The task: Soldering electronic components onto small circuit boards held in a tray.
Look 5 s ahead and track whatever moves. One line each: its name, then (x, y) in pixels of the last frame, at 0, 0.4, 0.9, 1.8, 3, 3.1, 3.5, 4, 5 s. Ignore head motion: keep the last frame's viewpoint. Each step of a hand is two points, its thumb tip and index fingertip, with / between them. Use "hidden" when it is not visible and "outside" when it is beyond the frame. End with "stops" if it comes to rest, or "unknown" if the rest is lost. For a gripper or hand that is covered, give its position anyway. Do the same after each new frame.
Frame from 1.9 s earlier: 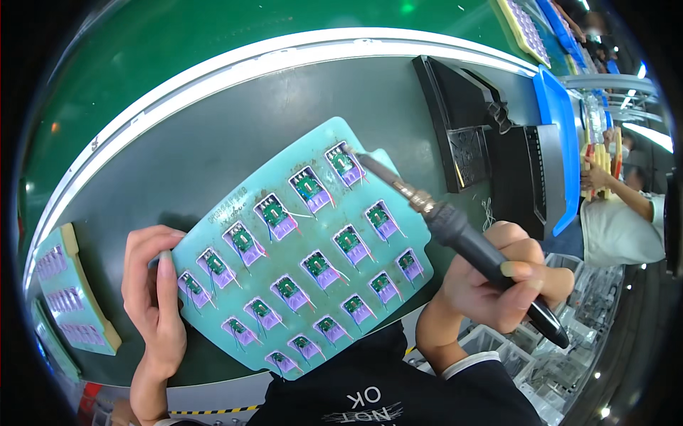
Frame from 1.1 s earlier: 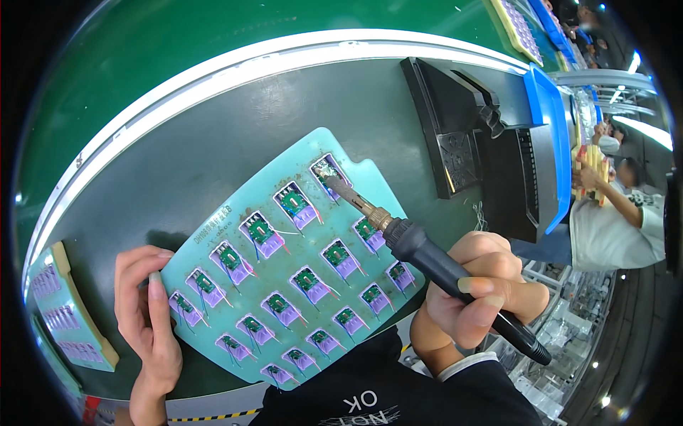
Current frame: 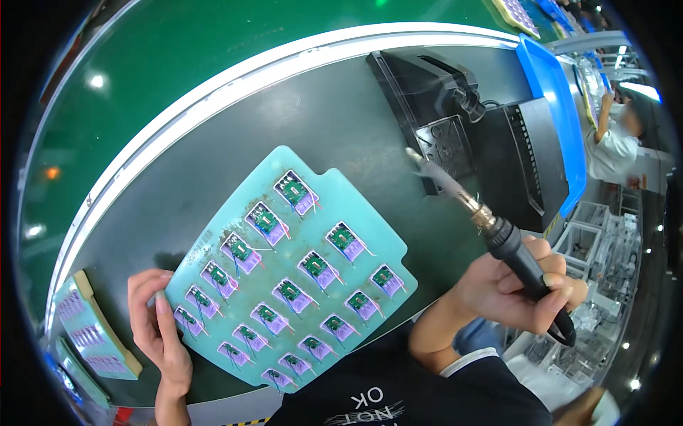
soldering iron: (504, 241) (502, 241) (510, 221) (505, 223) (367, 361) (365, 360) (362, 360) (360, 361) (542, 318)
teal slotted cover plate: (286, 275) (279, 273) (284, 268) (279, 296) (268, 306) (267, 305) (268, 303) (267, 306) (287, 286)
yellow tray of circuit boards: (290, 293) (280, 292) (289, 267) (281, 299) (274, 312) (273, 312) (274, 309) (274, 313) (282, 297)
left hand: (162, 299)/(167, 280) (162, 295)/(165, 280) (158, 284)/(162, 264) (163, 288)/(171, 267) (166, 292)/(178, 271) (167, 291)/(179, 271) (167, 291)/(179, 270) (167, 293)/(178, 272) (165, 287)/(175, 267)
right hand: (560, 293)/(546, 286) (552, 278)/(536, 277) (557, 259)/(535, 263) (555, 256)/(532, 258) (419, 417)/(425, 400) (416, 416)/(423, 400) unknown

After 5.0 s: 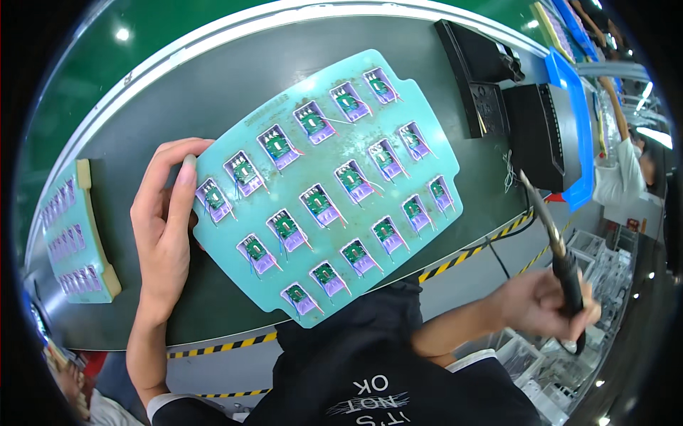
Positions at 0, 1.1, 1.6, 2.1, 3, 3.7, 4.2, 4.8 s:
soldering iron: (563, 266) (528, 187) (523, 190) (521, 194) (524, 201) (533, 218) (523, 203) (523, 189)
teal slotted cover plate: (329, 192) (322, 186) (318, 187) (314, 190) (328, 187) (335, 188) (321, 188) (323, 189)
yellow tray of circuit boards: (320, 203) (327, 182) (317, 187) (312, 195) (331, 204) (341, 209) (321, 192) (333, 178)
left hand: (190, 167)/(207, 152) (181, 164)/(192, 148) (178, 167)/(191, 150) (177, 168)/(189, 156) (181, 174)/(196, 159) (182, 177)/(195, 161) (176, 168)/(190, 154) (184, 162)/(196, 145)
right hand: (590, 315)/(571, 311) (564, 218)/(546, 209) (562, 218)/(547, 206) (559, 217)/(547, 217) (559, 220)/(550, 223) (581, 260)/(566, 234) (572, 241)/(557, 232) (568, 230)/(551, 226)

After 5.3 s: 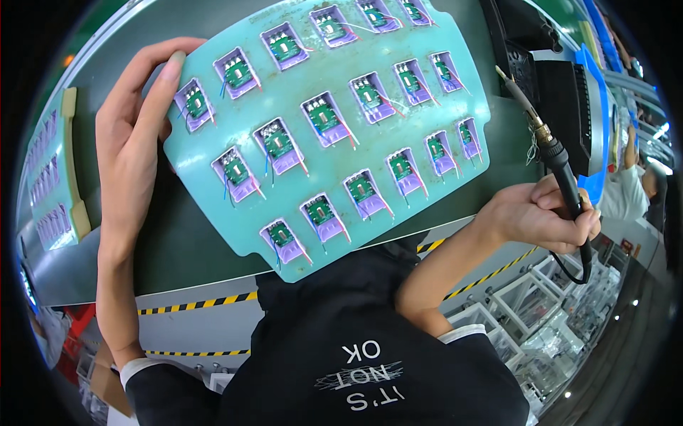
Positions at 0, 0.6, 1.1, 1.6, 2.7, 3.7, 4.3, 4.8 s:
soldering iron: (555, 158) (558, 156) (557, 156) (557, 157) (559, 167) (558, 167) (559, 171) (557, 162)
teal slotted cover plate: (333, 126) (340, 127) (324, 129) (296, 130) (319, 103) (323, 100) (328, 103) (306, 106)
yellow tray of circuit boards: (326, 118) (345, 116) (338, 121) (311, 126) (320, 128) (325, 125) (329, 128) (315, 123)
left hand: (179, 66)/(198, 51) (193, 56)/(217, 40) (198, 56)/(225, 42) (182, 69)/(212, 53) (167, 90)/(198, 76) stops
right hand: (599, 216)/(573, 209) (603, 213)/(579, 201) (602, 210)/(580, 195) (600, 211)/(581, 197) (599, 217)/(581, 216) stops

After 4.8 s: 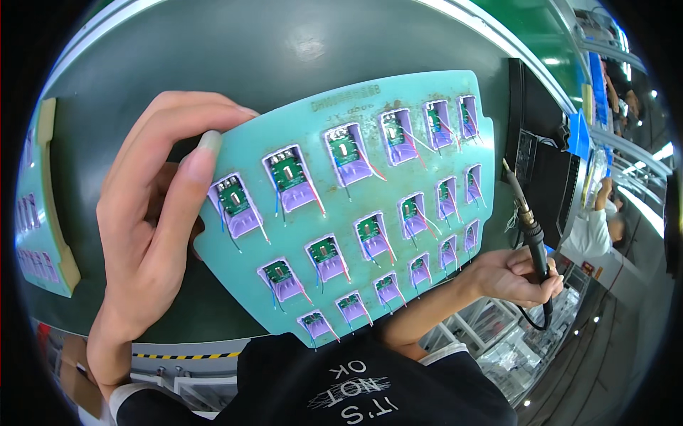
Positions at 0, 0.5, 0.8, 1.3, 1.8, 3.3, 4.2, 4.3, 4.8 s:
soldering iron: (533, 234) (531, 238) (529, 239) (528, 237) (530, 233) (527, 234) (526, 258) (523, 268) (522, 248)
teal slotted cover plate: (363, 213) (376, 211) (385, 205) (396, 198) (390, 202) (368, 197) (357, 102) (373, 54) outside
yellow tray of circuit boards: (371, 234) (373, 236) (379, 235) (390, 230) (386, 233) (390, 214) (390, 125) (399, 76) outside
left hand: (200, 152)/(234, 128) (205, 157)/(238, 132) (195, 149)/(229, 125) (211, 151)/(245, 126) (218, 152)/(248, 121) (230, 276)/(245, 231) (265, 18)/(272, 8) outside outside
right hand: (560, 279)/(541, 278) (559, 281)/(542, 281) (559, 282)/(541, 277) (558, 279)/(541, 271) (559, 274)/(542, 272) (547, 269)/(538, 266) (533, 277)/(523, 276) (533, 282)/(522, 279) (528, 261)/(518, 260)

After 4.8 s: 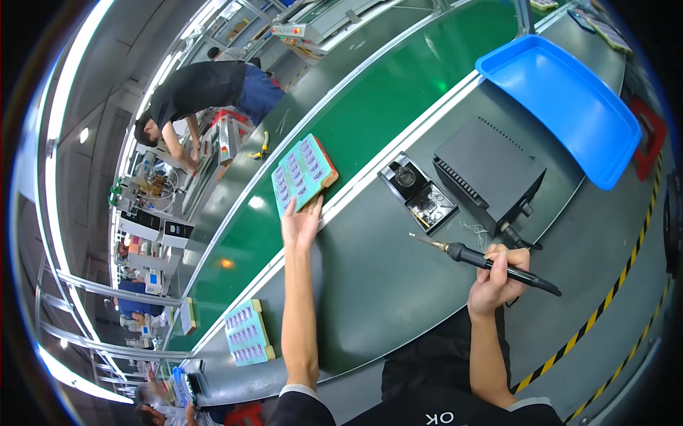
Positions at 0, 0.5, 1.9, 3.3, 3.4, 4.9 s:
soldering iron: (470, 256) (466, 258) (469, 241) (481, 254) (478, 255) (472, 259)
teal slotted cover plate: (301, 176) (305, 170) (192, 331) hidden hidden (218, 362)
yellow tray of circuit boards: (304, 177) (323, 160) stops
teal-topped tray of circuit boards: (248, 333) (248, 333) (248, 333) (273, 310) (275, 309) (351, 297)
left hand: (289, 200)/(302, 190) (292, 196)/(308, 197) (178, 360)/(182, 353) (240, 284)/(247, 281) (244, 286)/(250, 284) (314, 269)/(320, 265)
right hand: (502, 254)/(498, 263) (493, 256)/(491, 262) (510, 230)/(506, 249) (507, 243)/(503, 255) (507, 244)/(502, 255) (502, 254)/(497, 267)

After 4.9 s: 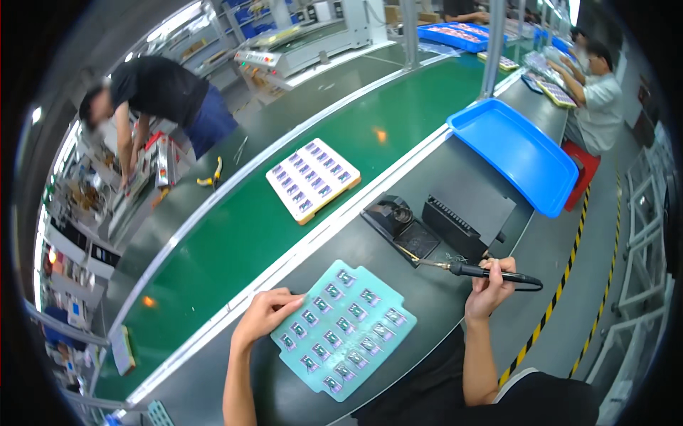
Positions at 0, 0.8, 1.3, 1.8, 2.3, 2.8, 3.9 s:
soldering iron: (472, 271) (479, 258) (477, 251) (476, 250) (473, 254) (475, 255) (475, 260)
teal-topped tray of circuit boards: (344, 329) (363, 338) (367, 336) (368, 335) (362, 338) stops
left hand: (297, 304)/(302, 300) (310, 307)/(316, 300) (310, 304)/(315, 298) (310, 304)/(316, 300) (308, 305)/(315, 297) (309, 308)/(313, 299) (304, 313)/(309, 299)
right hand: (497, 261)/(493, 273) (510, 250)/(500, 259) (508, 242)/(496, 266) (506, 241)/(492, 253) (504, 244)/(493, 257) (506, 248)/(494, 256) (504, 252)/(500, 259)

